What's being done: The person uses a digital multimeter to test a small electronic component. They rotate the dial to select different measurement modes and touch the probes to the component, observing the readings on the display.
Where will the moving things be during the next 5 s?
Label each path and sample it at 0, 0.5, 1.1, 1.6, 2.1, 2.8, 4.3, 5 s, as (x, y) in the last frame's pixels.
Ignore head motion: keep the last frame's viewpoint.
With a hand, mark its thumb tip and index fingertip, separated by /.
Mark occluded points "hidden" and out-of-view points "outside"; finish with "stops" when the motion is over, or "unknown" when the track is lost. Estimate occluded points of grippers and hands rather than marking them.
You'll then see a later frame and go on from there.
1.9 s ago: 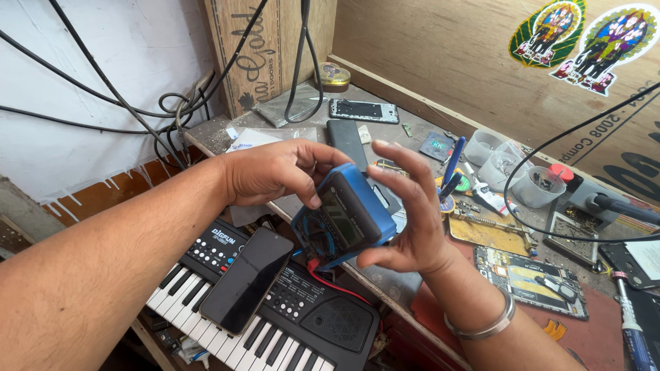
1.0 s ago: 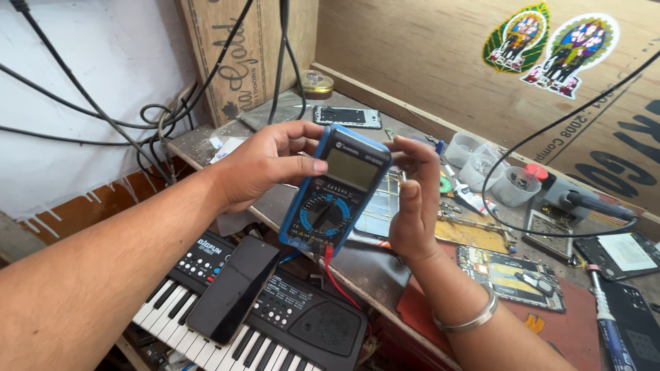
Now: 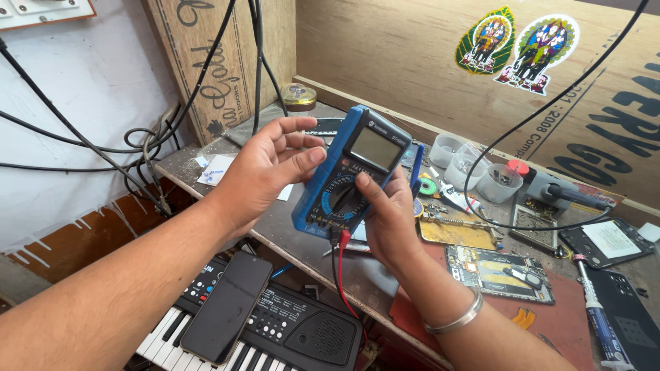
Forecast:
blue digital multimeter: (351, 173) (317, 189) (303, 232) (308, 235) (290, 279) (294, 279) (398, 154) (401, 159)
left hand: (318, 152)/(316, 125) (268, 112)/(303, 134) (244, 95)/(291, 133) (266, 152)/(281, 170) (158, 189)/(158, 181) (159, 201)/(163, 190) (191, 211)/(176, 195) (189, 212)/(173, 198)
right hand: (363, 177)/(365, 152) (316, 194)/(333, 163) (305, 235)/(312, 189) (309, 226)/(302, 193) (284, 252)/(270, 246) (286, 251)/(271, 240) (430, 156)/(411, 134) (432, 160)/(414, 137)

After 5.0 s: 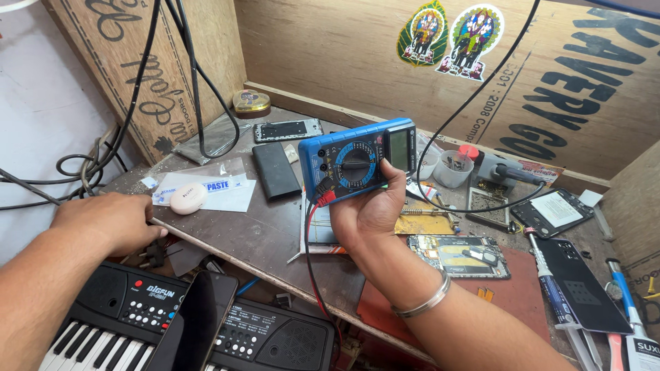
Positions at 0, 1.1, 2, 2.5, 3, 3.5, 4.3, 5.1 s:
blue digital multimeter: (359, 161) (277, 208) (271, 211) (255, 207) stops
left hand: (162, 235)/(144, 223) (210, 195)/(200, 197) (231, 156)/(260, 181) (217, 154)/(245, 176) (218, 160)/(246, 179) (225, 166)/(245, 182) (228, 170)/(233, 170) (230, 171)/(234, 171)
right hand: (386, 159)/(368, 140) (283, 196)/(288, 176) (281, 196)/(280, 180) (287, 191)/(287, 172) (277, 211)/(281, 177) (278, 220)/(282, 186) (261, 235)/(273, 220) (256, 236)/(274, 219)

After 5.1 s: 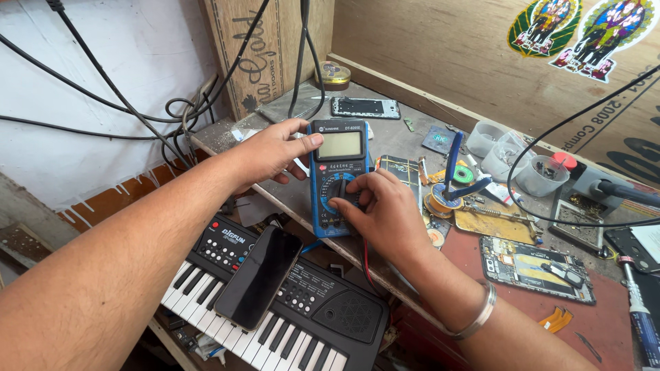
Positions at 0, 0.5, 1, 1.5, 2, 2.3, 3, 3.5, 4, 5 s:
left hand: (320, 138)/(319, 139) (320, 137)/(319, 137) (315, 139)/(314, 139) (315, 138)/(315, 139) (314, 138)/(314, 138) (314, 138)/(314, 138) (315, 139)/(312, 135) (315, 139)/(313, 134) (315, 138)/(311, 131) (325, 184)/(301, 123)
right hand: (335, 204)/(354, 192) (335, 205)/(352, 193) (335, 203)/(349, 190) (337, 204)/(346, 188) (340, 206)/(343, 188) (342, 206)/(343, 187) (344, 207)/(344, 188) (346, 208)/(341, 188) stops

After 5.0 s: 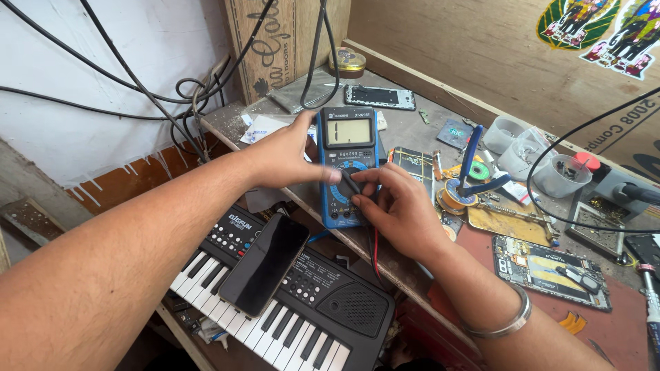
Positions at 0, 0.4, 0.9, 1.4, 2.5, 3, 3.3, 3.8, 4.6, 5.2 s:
left hand: (337, 172)/(315, 108) (338, 182)/(313, 107) (290, 155)/(305, 124) (322, 130)/(327, 105) (316, 137)/(322, 102) (316, 137)/(321, 102) (316, 138)/(321, 102) (317, 134)/(324, 101) (317, 136)/(324, 104) (325, 180)/(318, 95)

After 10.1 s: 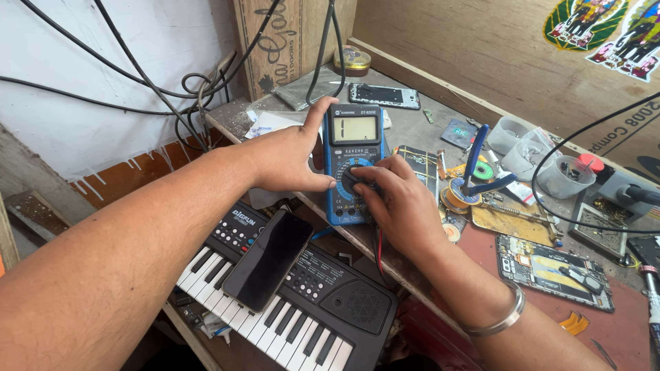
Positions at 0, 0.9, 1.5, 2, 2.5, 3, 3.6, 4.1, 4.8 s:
right hand: (359, 189)/(355, 173) (366, 185)/(351, 170) (374, 186)/(350, 176) (374, 185)/(349, 174) (374, 187)/(348, 174) (369, 190)/(354, 181) (376, 177)/(374, 165) (380, 181)/(381, 166) (378, 175)/(380, 175)

